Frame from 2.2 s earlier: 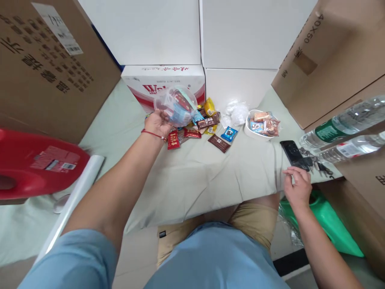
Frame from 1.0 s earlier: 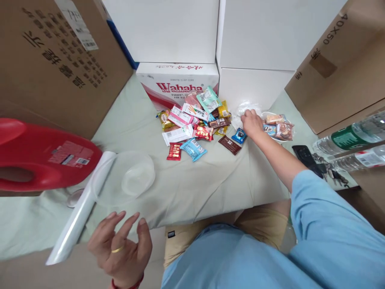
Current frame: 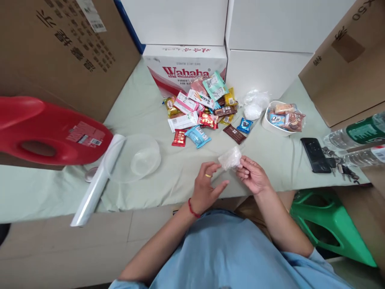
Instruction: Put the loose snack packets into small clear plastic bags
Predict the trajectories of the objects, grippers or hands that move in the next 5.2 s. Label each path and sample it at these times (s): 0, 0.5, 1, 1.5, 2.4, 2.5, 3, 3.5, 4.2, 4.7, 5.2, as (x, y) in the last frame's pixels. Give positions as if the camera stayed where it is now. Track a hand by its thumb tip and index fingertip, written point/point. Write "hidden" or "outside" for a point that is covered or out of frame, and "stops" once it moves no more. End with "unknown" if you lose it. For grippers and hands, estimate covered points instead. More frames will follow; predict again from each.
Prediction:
clear plastic bag: (230, 158) (218, 170) (212, 173) (218, 173) (209, 169) (209, 170) (214, 169) (213, 166) (205, 166) (206, 172) (208, 178)
left hand: (228, 179)/(223, 168) (203, 166)/(200, 169) (202, 166)/(200, 170) (203, 166)/(210, 177) (185, 178)/(186, 186) (182, 179)/(181, 188) (195, 176)/(196, 190) (208, 192)/(208, 192) (188, 169)/(190, 179) (204, 177)/(208, 180) (174, 174)/(167, 171)
right hand: (240, 161)/(241, 161) (238, 160)/(242, 166) (222, 167)/(223, 170) (232, 165)/(233, 169) (243, 144)/(243, 145) (246, 144)/(249, 143) (195, 185)/(199, 184) (205, 165)/(212, 169) (223, 169)/(222, 171) (212, 173)/(213, 176) (230, 144)/(237, 147)

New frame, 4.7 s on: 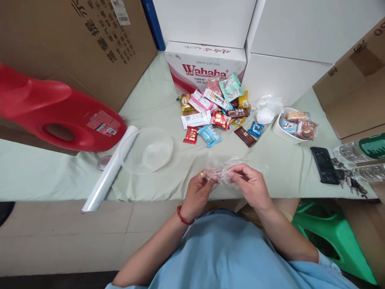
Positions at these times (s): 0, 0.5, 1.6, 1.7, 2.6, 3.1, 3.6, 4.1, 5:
clear plastic bag: (227, 170) (224, 177) (224, 181) (224, 182) (223, 175) (225, 166) (228, 166) (231, 163) (225, 169)
light blue snack packet: (209, 135) (209, 135) (205, 133) (207, 132) (229, 170) (229, 170) (229, 170) (228, 170) (224, 171)
left hand: (219, 175)/(220, 178) (186, 169)/(180, 166) (210, 178)/(209, 162) (209, 179)/(207, 162) (197, 201)/(214, 193) (195, 168)/(195, 173) (218, 201)/(230, 192) (216, 168)/(216, 163) (204, 164)/(202, 163)
right hand: (227, 173)/(226, 175) (245, 145)/(249, 149) (205, 141)/(208, 130) (210, 138)/(209, 127) (253, 202)/(246, 187) (249, 167)/(247, 173) (242, 162)/(249, 168) (252, 149)/(255, 152) (230, 181)/(218, 179)

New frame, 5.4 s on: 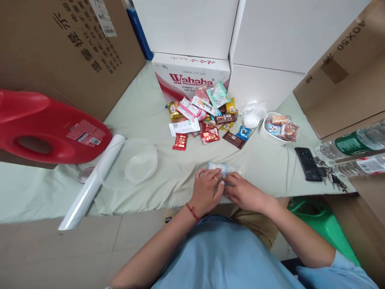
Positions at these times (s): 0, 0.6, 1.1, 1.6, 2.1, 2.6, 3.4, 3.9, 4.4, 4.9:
clear plastic bag: (221, 170) (210, 171) (220, 164) (271, 122) stops
light blue snack packet: (219, 170) (210, 171) (220, 163) (271, 122) stops
clear plastic bag: hidden hidden hidden hidden (249, 110) (245, 108) (224, 178) (225, 174) (220, 179) (218, 180)
left hand: (223, 183)/(228, 177) (218, 189)/(222, 185) (195, 189)/(200, 184) (197, 190)/(203, 185) (197, 191)/(203, 185) (197, 192)/(204, 185) (220, 179)/(218, 181) (217, 181)/(213, 176) (208, 180)/(208, 181) (220, 180)/(217, 176)
right hand: (225, 193)/(219, 192) (216, 168)/(214, 167) (228, 170)/(222, 161) (273, 117)/(273, 117) unknown

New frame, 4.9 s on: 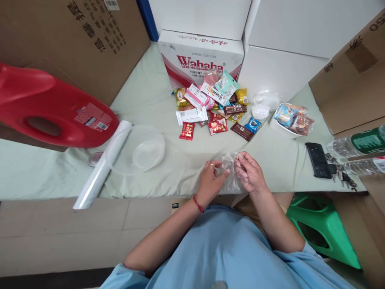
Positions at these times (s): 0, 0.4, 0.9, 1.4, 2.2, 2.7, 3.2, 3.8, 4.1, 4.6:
clear plastic bag: (229, 170) (237, 166) (228, 167) (227, 157) (215, 160) (214, 158) (215, 164) (212, 165) (210, 161) (205, 168)
left hand: (227, 171)/(224, 167) (223, 159)/(218, 163) (215, 158)/(214, 159) (210, 154)/(205, 162) (201, 158)/(200, 171) (197, 158)/(205, 164) (196, 161)/(195, 166) (187, 165)/(184, 174) (186, 161)/(190, 168) (178, 171)/(176, 168)
right hand: (238, 156)/(240, 160) (245, 152)/(246, 157) (249, 159)/(248, 159) (256, 148)/(252, 144) (244, 156)/(244, 160) (232, 159)/(231, 160) (239, 156)/(238, 160) (247, 154)/(248, 158) (253, 140)/(235, 138) (232, 162)/(234, 158)

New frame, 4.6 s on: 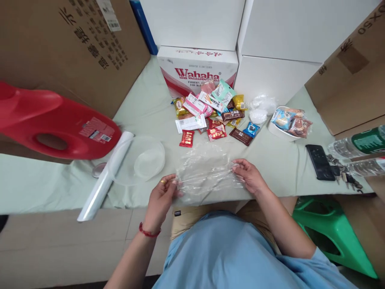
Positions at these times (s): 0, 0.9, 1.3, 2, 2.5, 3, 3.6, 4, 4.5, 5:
clear plastic bag: (206, 175) (221, 176) (213, 174) (213, 174) (213, 174) (213, 174) (213, 174) (213, 174) (222, 174) (219, 174)
pink and white snack packet: (195, 105) (195, 105) (195, 105) (193, 105) (210, 127) (208, 131) stops
white snack packet with black print: hidden hidden hidden hidden hidden (214, 92) (235, 116) (225, 165) stops
left hand: (178, 179)/(177, 176) (211, 172)/(212, 157) (196, 170)/(197, 156) stops
right hand: (232, 168)/(234, 163) (246, 178)/(241, 167) (247, 152)/(243, 150) (206, 107)/(211, 104) (215, 125)/(216, 126) (212, 109)/(207, 99) (241, 120)/(242, 123) (233, 164)/(236, 174) (236, 166)/(240, 175) (237, 167)/(239, 176)

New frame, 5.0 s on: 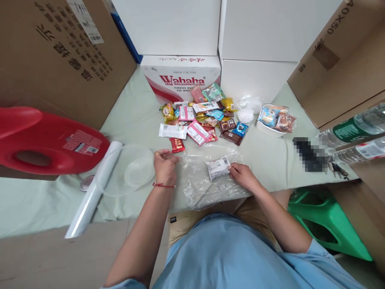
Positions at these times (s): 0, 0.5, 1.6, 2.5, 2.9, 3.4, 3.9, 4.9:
clear plastic bag: (212, 175) (215, 180) (214, 175) (214, 163) (213, 165) (209, 169) (223, 163) (201, 163)
white snack packet with black print: (218, 167) (218, 169) (215, 168) (215, 168) (212, 168) (206, 172) (212, 169) (201, 164)
left hand: (181, 157)/(170, 152) (198, 174)/(197, 162) (195, 194)/(195, 194) (192, 166)/(187, 158) (186, 169)/(187, 168) (181, 174)/(185, 179) (206, 171)/(204, 169) (208, 185)/(214, 182)
right hand: (229, 167)/(232, 176) (224, 174)/(217, 160) (243, 187)/(238, 187) (209, 150)/(205, 149) (214, 179)/(208, 184) (213, 179)/(201, 174) (210, 182)/(204, 180) (200, 165)/(204, 161)

